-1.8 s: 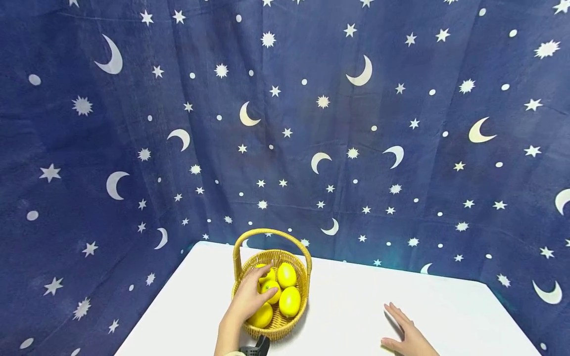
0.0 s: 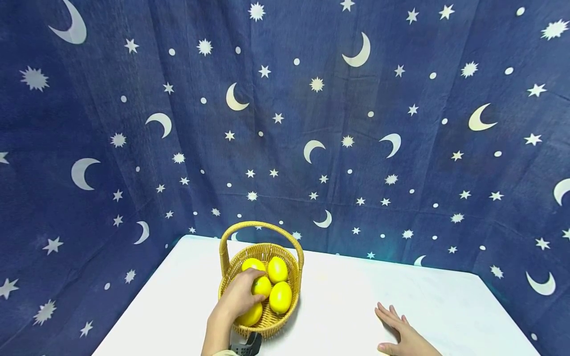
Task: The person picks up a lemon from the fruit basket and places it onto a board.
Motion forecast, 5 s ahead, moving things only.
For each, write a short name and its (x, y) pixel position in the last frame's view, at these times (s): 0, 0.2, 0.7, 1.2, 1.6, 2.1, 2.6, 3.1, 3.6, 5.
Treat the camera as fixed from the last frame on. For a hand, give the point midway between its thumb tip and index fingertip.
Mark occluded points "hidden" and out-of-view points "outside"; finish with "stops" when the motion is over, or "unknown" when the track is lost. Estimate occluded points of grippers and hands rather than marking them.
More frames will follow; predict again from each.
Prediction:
yellow lemon: (261, 288) (261, 286) (261, 285) (261, 281) (280, 284) (303, 291) (330, 292) (338, 278) (329, 277) (325, 275)
left hand: (267, 287) (266, 285) (267, 283) (267, 279) (286, 281) (308, 288) (336, 290) (339, 276) (330, 276) (326, 274)

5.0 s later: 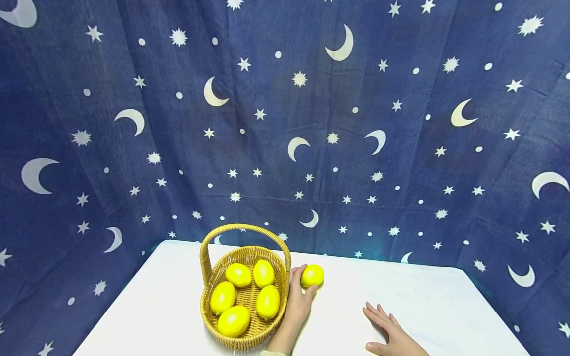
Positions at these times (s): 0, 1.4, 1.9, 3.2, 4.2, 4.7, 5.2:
left hand: (313, 276) (321, 282) (318, 281) (339, 295) (273, 302) stops

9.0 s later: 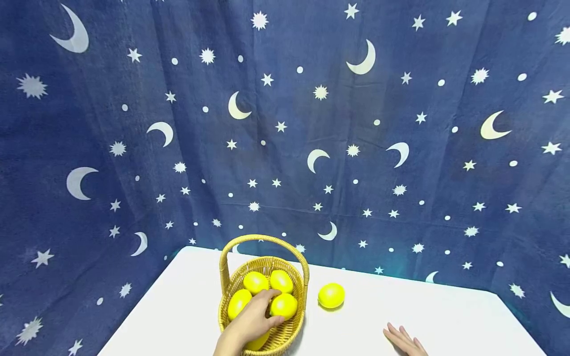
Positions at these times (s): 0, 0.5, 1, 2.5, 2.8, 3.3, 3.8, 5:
yellow lemon: (283, 307) (284, 308) (284, 307) (284, 305) (285, 306) (284, 306) (284, 306) (312, 310)
left hand: (285, 309) (285, 309) (285, 310) (284, 307) (285, 307) (285, 308) (285, 307) (314, 312)

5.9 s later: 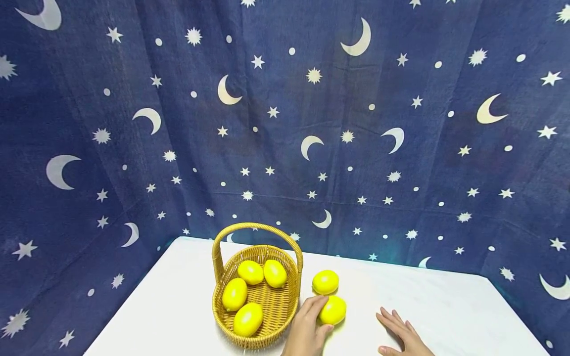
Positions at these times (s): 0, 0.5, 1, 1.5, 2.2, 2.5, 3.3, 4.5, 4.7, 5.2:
yellow lemon: (248, 319) (248, 319) (248, 319) (248, 319) (248, 319) (250, 319) (253, 319) (276, 296) stops
left hand: (334, 313) (329, 309) (327, 306) (325, 306) (344, 307) (306, 311) (258, 322) (279, 296) (280, 295) (282, 292)

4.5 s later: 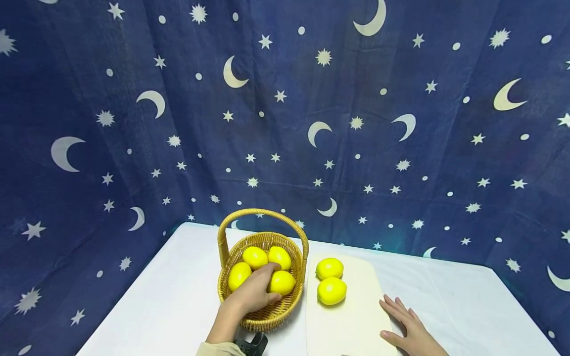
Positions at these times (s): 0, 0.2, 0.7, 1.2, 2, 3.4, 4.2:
yellow lemon: (281, 283) (282, 282) (283, 281) (284, 273) (340, 311) (330, 314) (332, 318)
left hand: (284, 284) (284, 282) (287, 279) (288, 274) (341, 315) (332, 316) (334, 319)

